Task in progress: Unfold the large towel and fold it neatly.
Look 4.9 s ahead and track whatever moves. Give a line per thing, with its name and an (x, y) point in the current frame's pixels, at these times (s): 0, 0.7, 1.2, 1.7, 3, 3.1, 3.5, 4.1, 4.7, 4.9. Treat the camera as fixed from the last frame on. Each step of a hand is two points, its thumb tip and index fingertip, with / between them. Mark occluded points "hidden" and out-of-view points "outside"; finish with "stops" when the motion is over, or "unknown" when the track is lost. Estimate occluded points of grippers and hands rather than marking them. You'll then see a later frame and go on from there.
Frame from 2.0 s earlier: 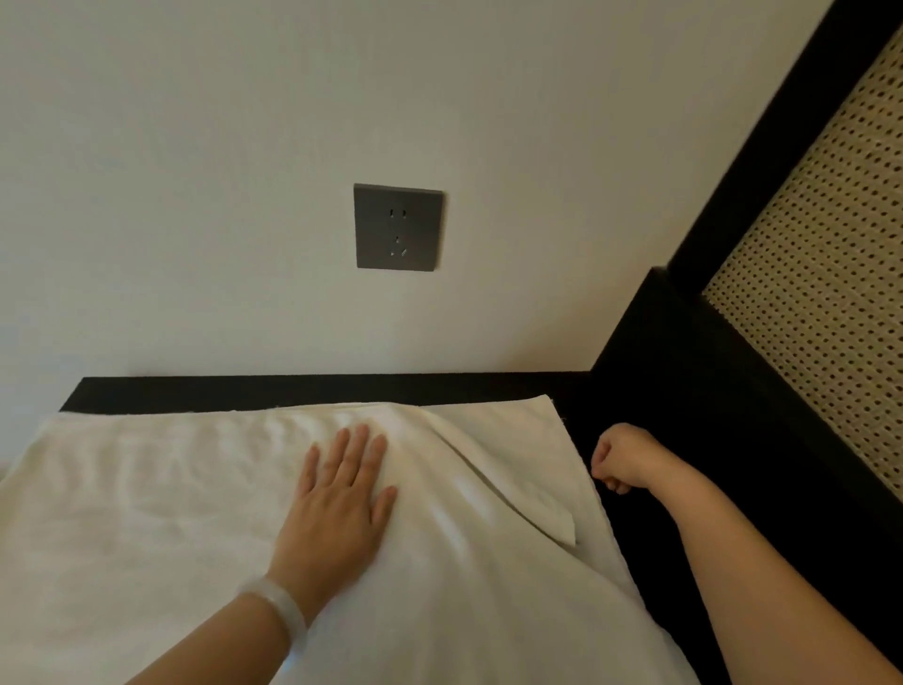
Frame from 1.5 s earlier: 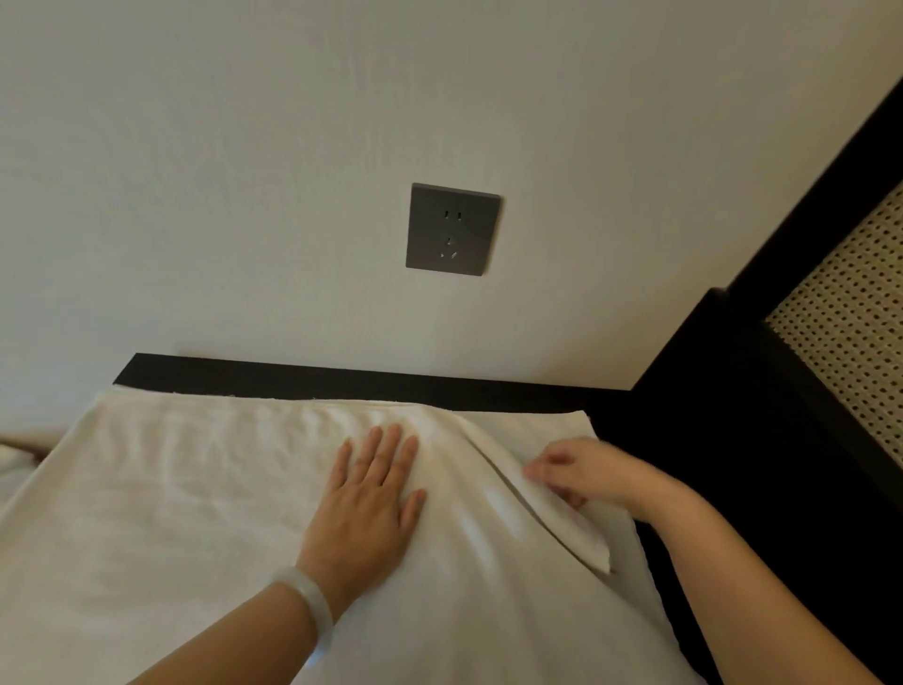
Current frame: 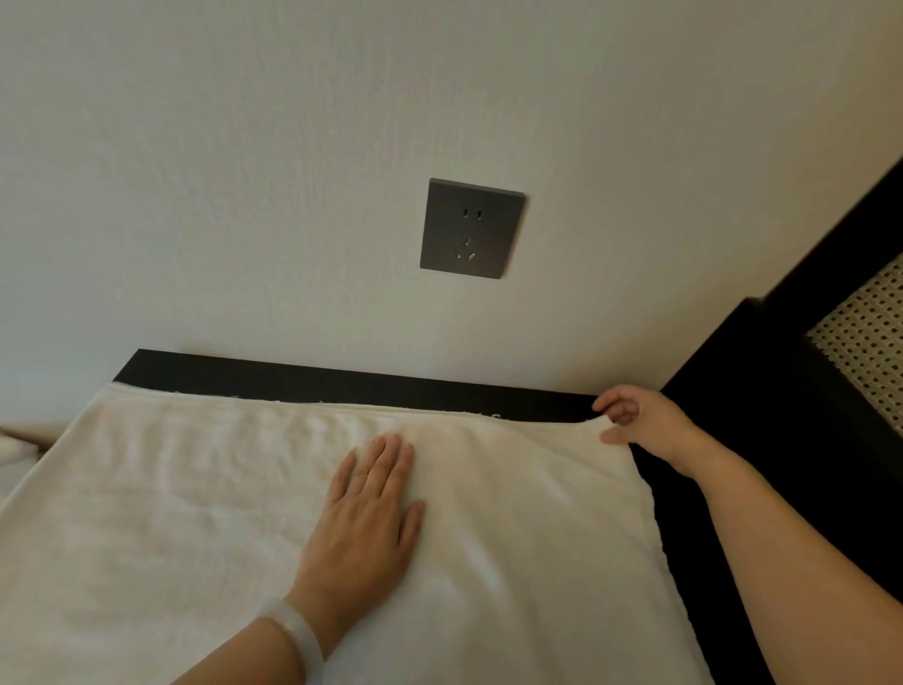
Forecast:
large white towel: (339, 558) (336, 547) (352, 540) (354, 554) (318, 611) (315, 619) (321, 624) (305, 626) (236, 614) (226, 618)
left hand: (418, 498)/(407, 435) (426, 494)/(416, 442) (456, 488)/(463, 441) (314, 481)/(324, 423) outside outside/(466, 659) outside/(289, 586) (376, 661)/(381, 564) (278, 625)/(271, 582) (345, 646)/(303, 612)
right hand: (603, 449)/(598, 421) (564, 432)/(563, 409) (471, 479)/(475, 427) (434, 473)/(432, 423) (533, 674)/(564, 594) outside/(605, 613) (649, 652)/(688, 599) (656, 623)/(647, 589) (425, 594)/(421, 617) (426, 672)/(413, 658)

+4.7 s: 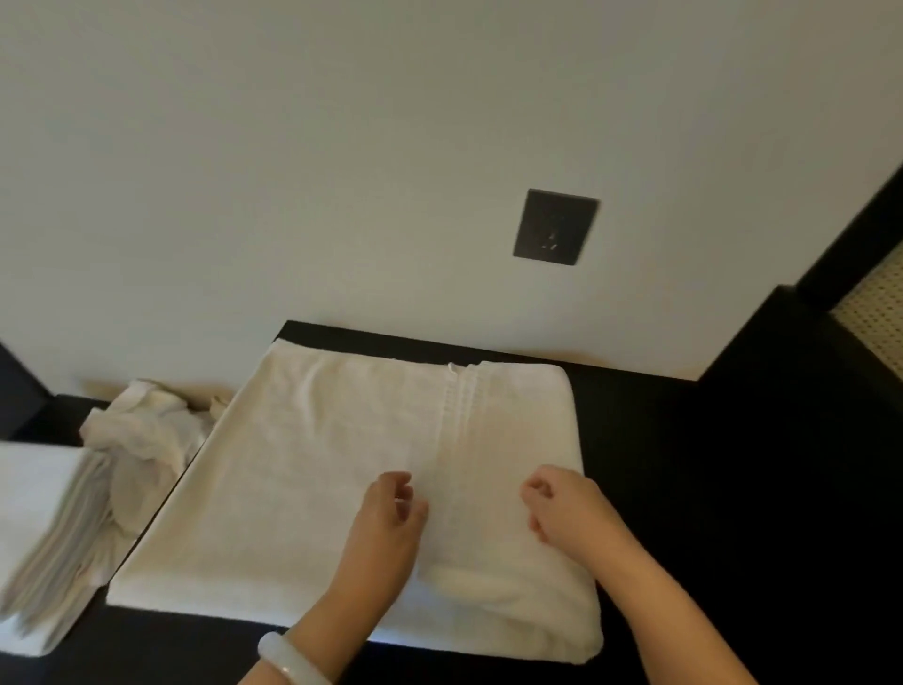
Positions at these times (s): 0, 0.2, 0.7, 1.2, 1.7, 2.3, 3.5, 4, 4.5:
left hand: (419, 494)/(409, 472) (465, 514)/(434, 491) (468, 550)/(442, 531) (449, 539)/(424, 553) (437, 540)/(431, 474) (413, 550)/(392, 506) (423, 576)/(436, 537) (507, 499)/(506, 436) (507, 425)/(493, 379)
right hand: (522, 485)/(519, 501) (524, 536)/(513, 529) (477, 435)/(488, 439) (464, 401)/(477, 386) (454, 383)/(472, 355) (465, 408)/(483, 373) (565, 681)/(553, 654) (516, 501)/(528, 446) (562, 415)/(551, 409)

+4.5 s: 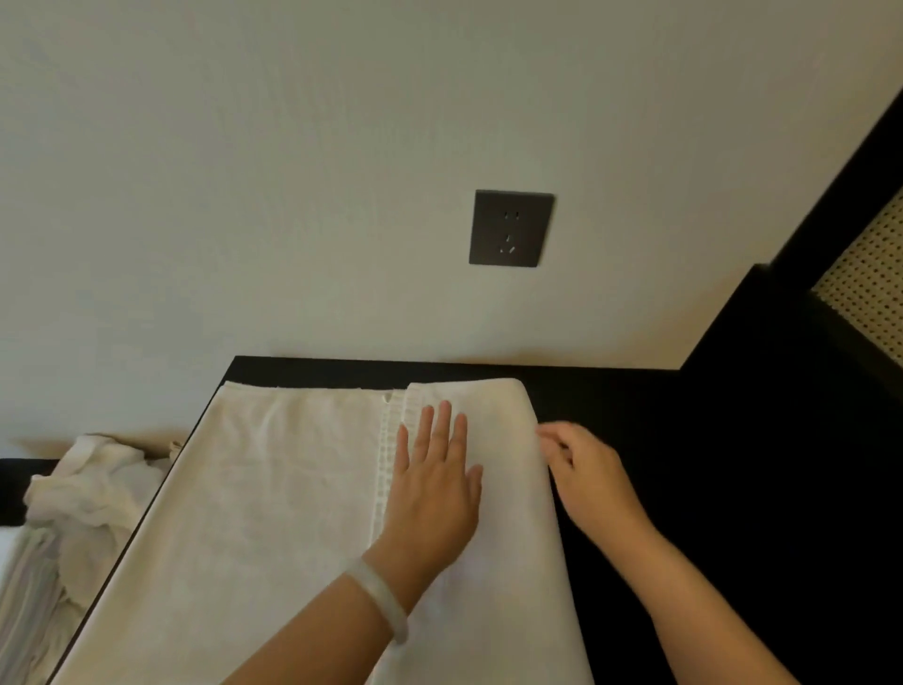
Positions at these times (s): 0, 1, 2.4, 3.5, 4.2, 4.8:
large white towel: (346, 530) (354, 518) (344, 539) (352, 539) (357, 540) (435, 556)
left hand: (479, 457)/(460, 405) (484, 459)/(466, 410) (495, 489)/(479, 437) (354, 587)/(357, 538) (182, 497)/(147, 507) (477, 475)/(466, 432)
right hand: (539, 437)/(527, 430) (496, 374)/(514, 374) (507, 492)/(530, 448) (400, 548)/(425, 486) (405, 515)/(421, 471) (510, 478)/(495, 463)

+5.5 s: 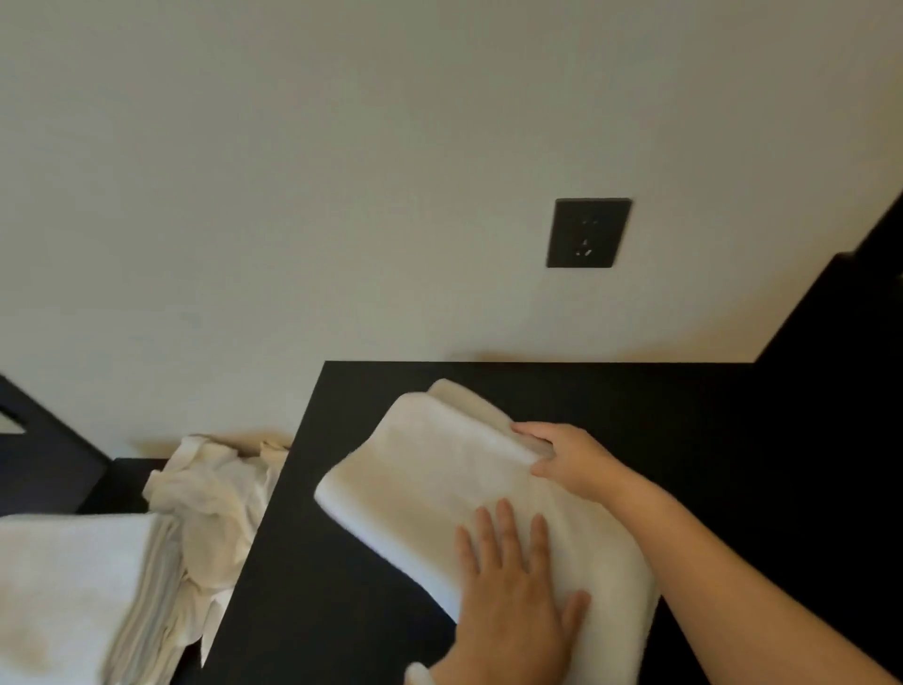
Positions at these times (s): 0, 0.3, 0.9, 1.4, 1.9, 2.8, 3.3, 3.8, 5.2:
large white towel: (501, 516) (488, 558) (479, 554) (493, 543) (495, 543) (505, 542) (495, 541) (492, 542) (487, 546)
left hand: (578, 587)/(538, 508) (447, 492)/(439, 453) (365, 480)/(353, 484) (359, 431)/(363, 445) (376, 428)/(360, 416) (377, 501)/(327, 484) (359, 531)/(353, 513) (382, 527)/(404, 502) (433, 546)/(415, 481)
right hand: (531, 469)/(511, 423) (518, 462)/(512, 432) (597, 446)/(592, 457) (607, 441)/(612, 462) (596, 431)/(616, 424) (425, 493)/(425, 441) (420, 497)/(411, 452) (428, 467)/(408, 458) (435, 466)/(425, 431)

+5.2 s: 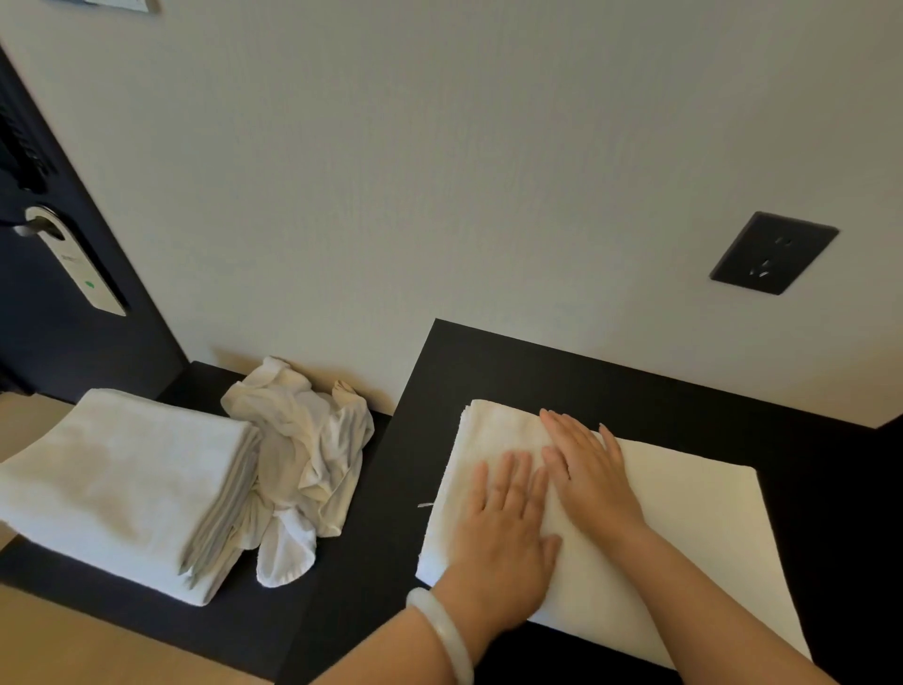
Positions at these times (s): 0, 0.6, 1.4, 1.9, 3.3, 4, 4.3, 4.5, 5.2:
large white towel: (607, 537) (604, 534) (590, 538) (587, 533) (591, 531) (602, 540) (606, 536) (616, 528) (615, 535)
left hand: (559, 523)/(544, 456) (544, 499)/(542, 443) (511, 440)/(496, 405) (680, 525)/(690, 477) (695, 520)/(691, 466) (537, 432)/(536, 410) (451, 407)/(448, 386) (424, 472)/(433, 477) (445, 534)/(433, 522)
right hand: (553, 447)/(543, 410) (628, 519)/(643, 468) (709, 483)/(702, 458) (766, 506)/(771, 493) (725, 496)/(738, 455) (613, 450)/(608, 429) (497, 439)/(492, 396) (473, 439)/(468, 403) (485, 431)/(470, 408)

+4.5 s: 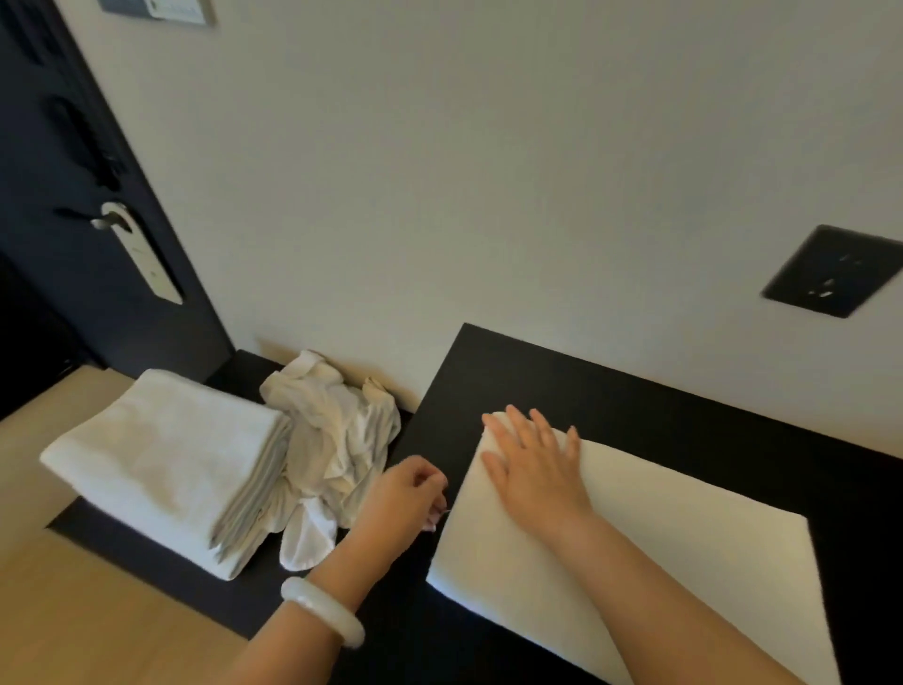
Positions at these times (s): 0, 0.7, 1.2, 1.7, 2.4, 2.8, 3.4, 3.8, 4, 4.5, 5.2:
large white towel: (635, 558) (631, 566) (624, 568) (619, 563) (618, 562) (595, 567) (195, 554) (101, 481) (109, 452) (148, 439) (167, 443)
left hand: (438, 477)/(446, 484) (452, 544)/(442, 530) (569, 554)/(571, 490) (641, 514)/(642, 460) (484, 482)/(454, 476) (466, 507)/(455, 506) (41, 526)/(57, 517) outside (5, 407)/(15, 399) (85, 389)/(97, 395) (92, 414)/(91, 403)
right hand: (491, 448)/(489, 411) (503, 441)/(491, 416) (609, 545)/(620, 490) (646, 511)/(648, 462) (786, 580)/(778, 596) (740, 541)/(752, 551) (327, 477)/(351, 473) (209, 456)/(241, 449) (207, 440)/(222, 436) (236, 447)/(243, 453) (247, 466)/(266, 469)

